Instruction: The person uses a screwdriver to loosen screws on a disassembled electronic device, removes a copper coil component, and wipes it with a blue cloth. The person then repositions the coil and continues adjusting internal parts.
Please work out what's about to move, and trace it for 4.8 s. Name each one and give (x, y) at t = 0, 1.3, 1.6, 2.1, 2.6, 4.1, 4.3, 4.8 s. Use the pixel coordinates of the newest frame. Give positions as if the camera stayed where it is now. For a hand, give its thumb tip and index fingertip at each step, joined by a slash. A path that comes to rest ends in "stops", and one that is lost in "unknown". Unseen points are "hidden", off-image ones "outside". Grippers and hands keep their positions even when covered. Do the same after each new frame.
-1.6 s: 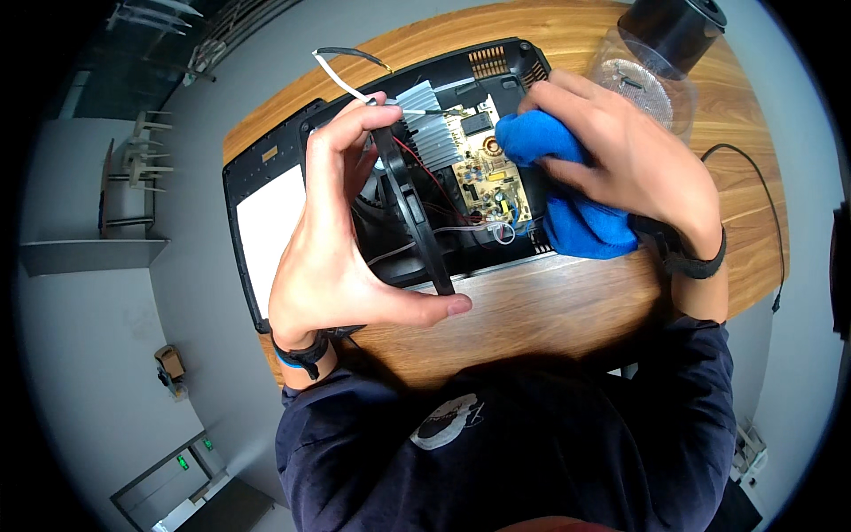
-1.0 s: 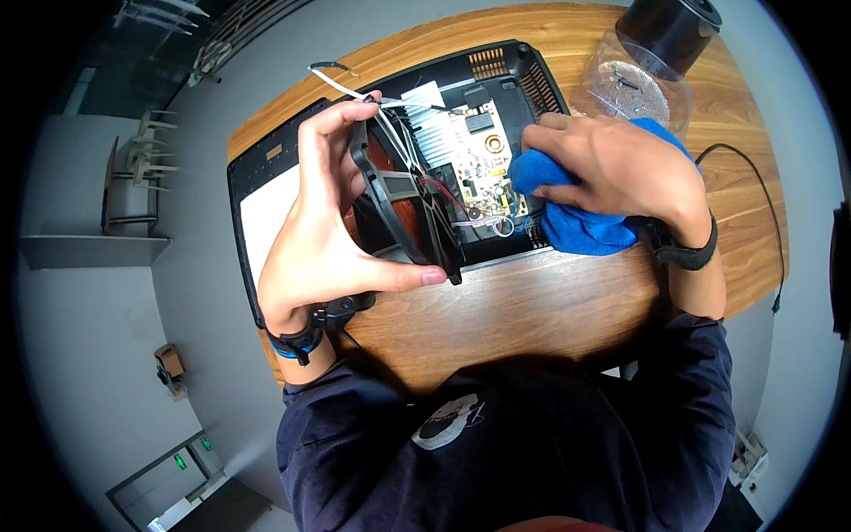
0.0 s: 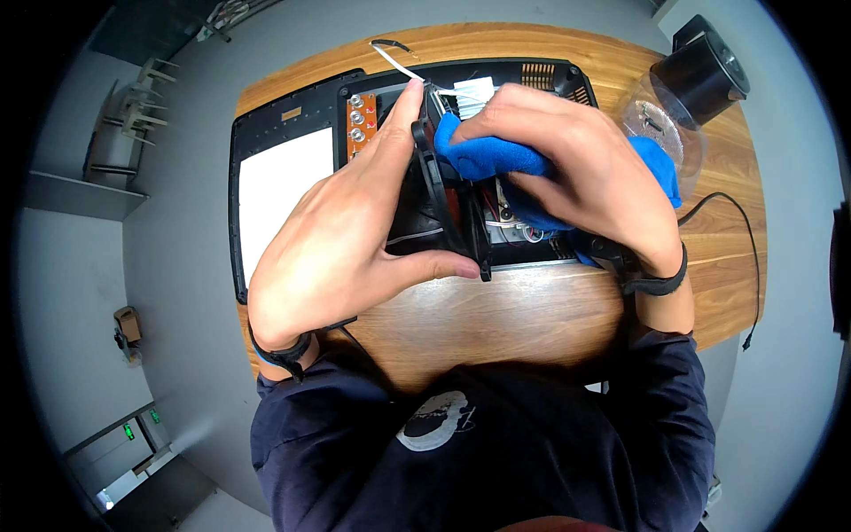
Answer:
left hand: (452, 276)/(421, 78) (457, 279)/(428, 85) (456, 276)/(429, 80) (456, 275)/(439, 78) stops
right hand: (510, 172)/(467, 135) (502, 186)/(484, 141) (504, 173)/(488, 133) (507, 169)/(470, 135) (499, 146)/(465, 121) (502, 153)/(472, 130) (493, 137)/(462, 113) (489, 149)/(459, 121)

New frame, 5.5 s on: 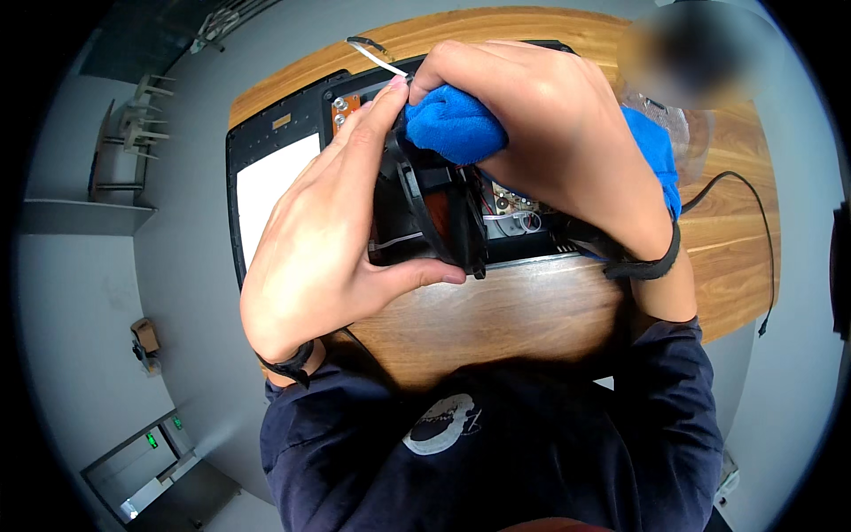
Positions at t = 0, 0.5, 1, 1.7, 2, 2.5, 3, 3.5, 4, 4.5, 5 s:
blue cloth: (521, 146) (524, 170) (528, 169) (522, 165) (524, 165) (521, 162) (519, 182) (511, 182) (508, 184) (522, 184) (529, 186)
left hand: (440, 277)/(410, 82) (438, 285)/(409, 82) (441, 280)/(419, 79) (433, 272)/(405, 83) (430, 267)/(406, 81) (430, 266)/(413, 83) (425, 270)/(397, 88) (427, 273)/(400, 88) (421, 275)/(398, 92) (420, 275)/(405, 89) (419, 276)/(395, 92)
right hand: (464, 132)/(422, 91) (496, 148)/(437, 116) (494, 141)/(452, 116) (464, 136)/(429, 114) (483, 142)/(443, 114) (484, 158)/(443, 111) (506, 183)/(460, 149) (497, 186)/(441, 155) (488, 196)/(435, 155) (509, 185)/(454, 149) (508, 178)/(458, 154)

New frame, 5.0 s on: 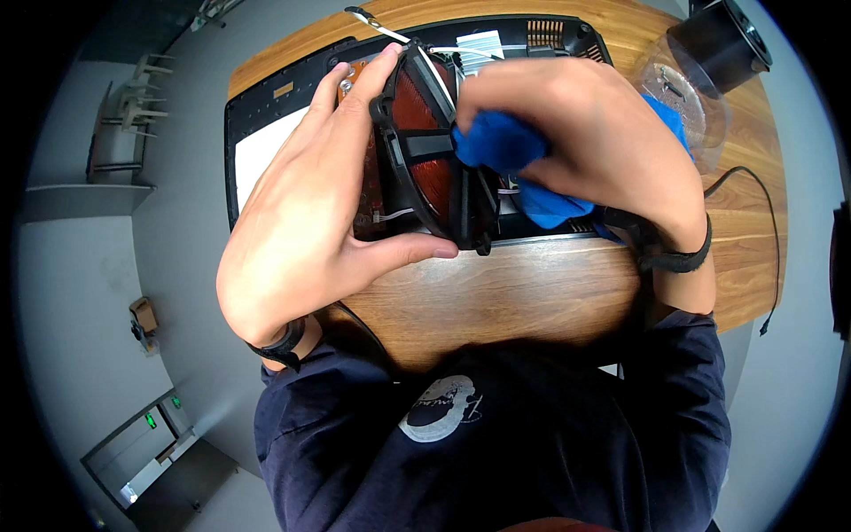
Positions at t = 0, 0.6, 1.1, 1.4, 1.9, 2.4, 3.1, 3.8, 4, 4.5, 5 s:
blue cloth: (548, 160) (538, 179) (534, 186) (535, 195) (545, 190) (543, 190) (564, 177) (546, 173) (554, 199) (564, 203) (581, 178)
left hand: (427, 250)/(410, 50) (430, 247)/(410, 50) (431, 245)/(410, 47) (434, 246)/(412, 48) (428, 237)/(415, 52) (420, 236)/(410, 54) (429, 239)/(405, 47) (428, 248)/(417, 46) (428, 248)/(419, 46) (424, 250)/(414, 49) (425, 252)/(427, 55)
right hand: (525, 150)/(474, 121) (521, 187)/(471, 151) (507, 190)/(466, 156) (505, 210)/(478, 160) (496, 203)/(480, 171) (484, 199)/(460, 176) (527, 200)/(484, 174) (529, 155)/(489, 117) (523, 218)/(481, 194) (524, 227)/(479, 208) (521, 223)/(473, 186)

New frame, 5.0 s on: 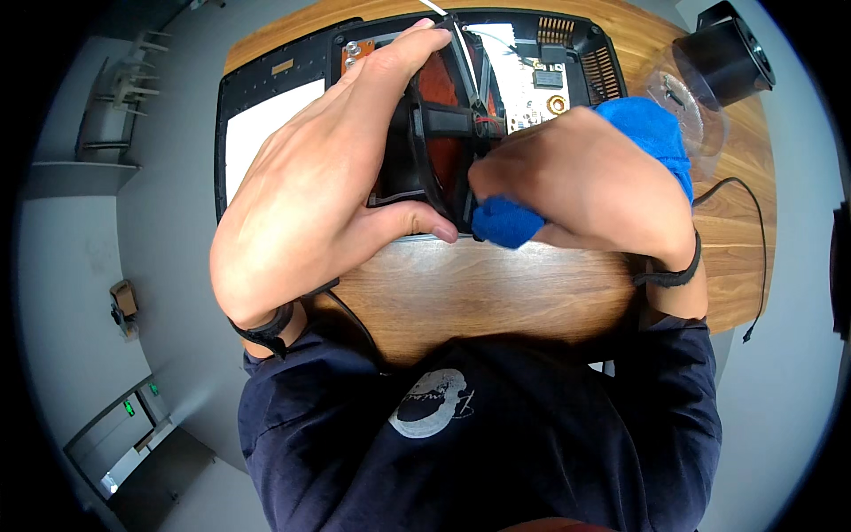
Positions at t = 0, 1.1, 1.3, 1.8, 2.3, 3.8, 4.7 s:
round copper coil in black frame: (455, 125) (456, 152) stops
blue cloth: (585, 173) (611, 167) (608, 164) (609, 164) (594, 165) (591, 167) (557, 141)
left hand: (424, 237)/(450, 34) (408, 239)/(422, 84) (402, 243)/(408, 121) (418, 248)/(400, 135) (416, 241)/(400, 129) (420, 246)/(406, 131) (434, 243)/(433, 118)
right hand: (521, 214)/(477, 172) (535, 228)/(515, 212) (560, 208)/(526, 179) (534, 216)/(503, 196) (567, 168)/(532, 139) (548, 159)/(514, 122) (513, 119)/(485, 83)

